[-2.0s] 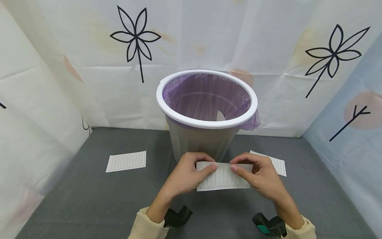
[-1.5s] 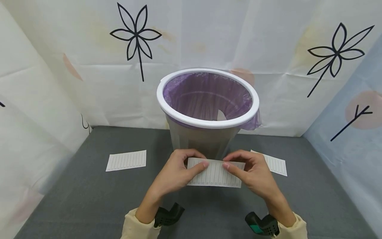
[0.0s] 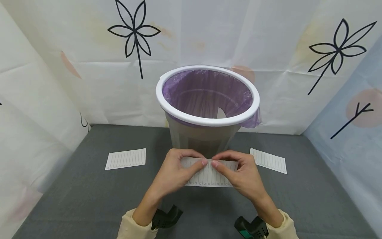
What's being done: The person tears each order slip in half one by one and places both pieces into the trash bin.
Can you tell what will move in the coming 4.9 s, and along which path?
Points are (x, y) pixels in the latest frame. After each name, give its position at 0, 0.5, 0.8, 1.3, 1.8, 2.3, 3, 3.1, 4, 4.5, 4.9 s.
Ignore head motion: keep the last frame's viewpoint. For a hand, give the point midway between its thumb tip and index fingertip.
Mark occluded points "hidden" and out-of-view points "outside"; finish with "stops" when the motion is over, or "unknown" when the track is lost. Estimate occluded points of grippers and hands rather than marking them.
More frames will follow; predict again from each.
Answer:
white lined order slip: (209, 173) (208, 176) (208, 176) (208, 176) (207, 178) (206, 178) (205, 177) (205, 177) (202, 175) (198, 173) (194, 171)
left hand: (207, 163) (207, 165) (207, 165) (206, 166) (205, 167) (205, 166) (204, 164) (204, 164) (201, 162) (199, 161) (197, 159)

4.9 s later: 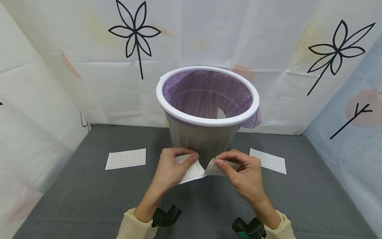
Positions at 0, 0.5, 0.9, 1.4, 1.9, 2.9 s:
white lined order slip: (194, 171) (190, 168) (189, 169) (187, 169) (169, 146) (188, 37)
torn half of lined slip: hidden hidden (225, 171) (228, 169) (249, 148) (236, 42)
left hand: (197, 159) (193, 156) (193, 155) (193, 154) (175, 125) (191, 15)
right hand: (216, 162) (220, 160) (225, 158) (230, 155) (254, 130) (236, 18)

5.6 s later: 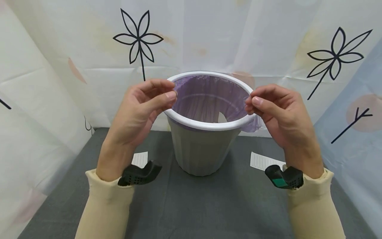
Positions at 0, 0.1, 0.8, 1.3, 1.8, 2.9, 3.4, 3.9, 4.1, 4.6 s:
white lined order slip: (140, 160) (140, 160) (140, 160) (140, 160) (140, 160) (140, 160) (127, 162) stops
left hand: (173, 93) (170, 105) (175, 152) (176, 159) (155, 153) (111, 153) (113, 158) (115, 162) stops
right hand: (253, 99) (255, 110) (249, 156) (240, 161) (225, 168) (135, 157) (134, 157) (135, 161) (134, 164) (136, 160)

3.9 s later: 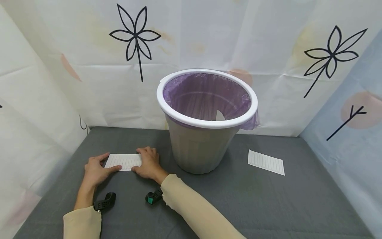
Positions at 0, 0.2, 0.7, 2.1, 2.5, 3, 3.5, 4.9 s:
white lined order slip: (124, 162) (124, 161) (126, 163) (154, 159) (174, 167) (203, 166) (209, 166) (206, 170)
left hand: (112, 161) (114, 162) (113, 161) (132, 157) (159, 161) (189, 159) (196, 158) (205, 162)
right hand: (132, 160) (131, 163) (133, 159) (158, 161) (187, 165) (218, 163) (224, 160) (209, 161)

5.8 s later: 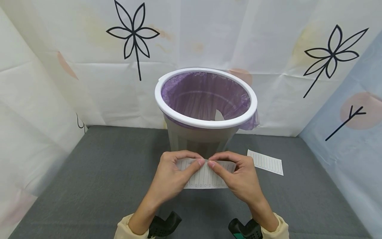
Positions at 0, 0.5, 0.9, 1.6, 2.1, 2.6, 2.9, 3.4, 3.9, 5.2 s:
white lined order slip: (205, 175) (204, 176) (202, 175) (199, 174) (191, 171) (187, 167) (185, 166) (181, 165) (173, 160) (184, 45)
torn half of lined slip: hidden hidden hidden hidden hidden hidden hidden (220, 170) (232, 159) (235, 43)
left hand: (204, 163) (202, 162) (201, 160) (199, 158) (196, 155) (192, 152) (189, 151) (186, 149) (179, 140) (185, 22)
right hand: (209, 164) (207, 165) (207, 164) (207, 163) (209, 162) (212, 161) (214, 161) (221, 159) (236, 145) (236, 21)

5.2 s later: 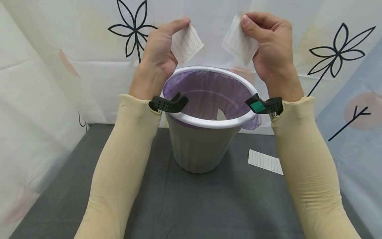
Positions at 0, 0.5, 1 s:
white lined order slip: (187, 43) (193, 58) (191, 66)
torn half of lined slip: (239, 41) (229, 66) (224, 74)
left hand: (188, 20) (197, 38) (196, 50)
right hand: (240, 18) (227, 49) (219, 60)

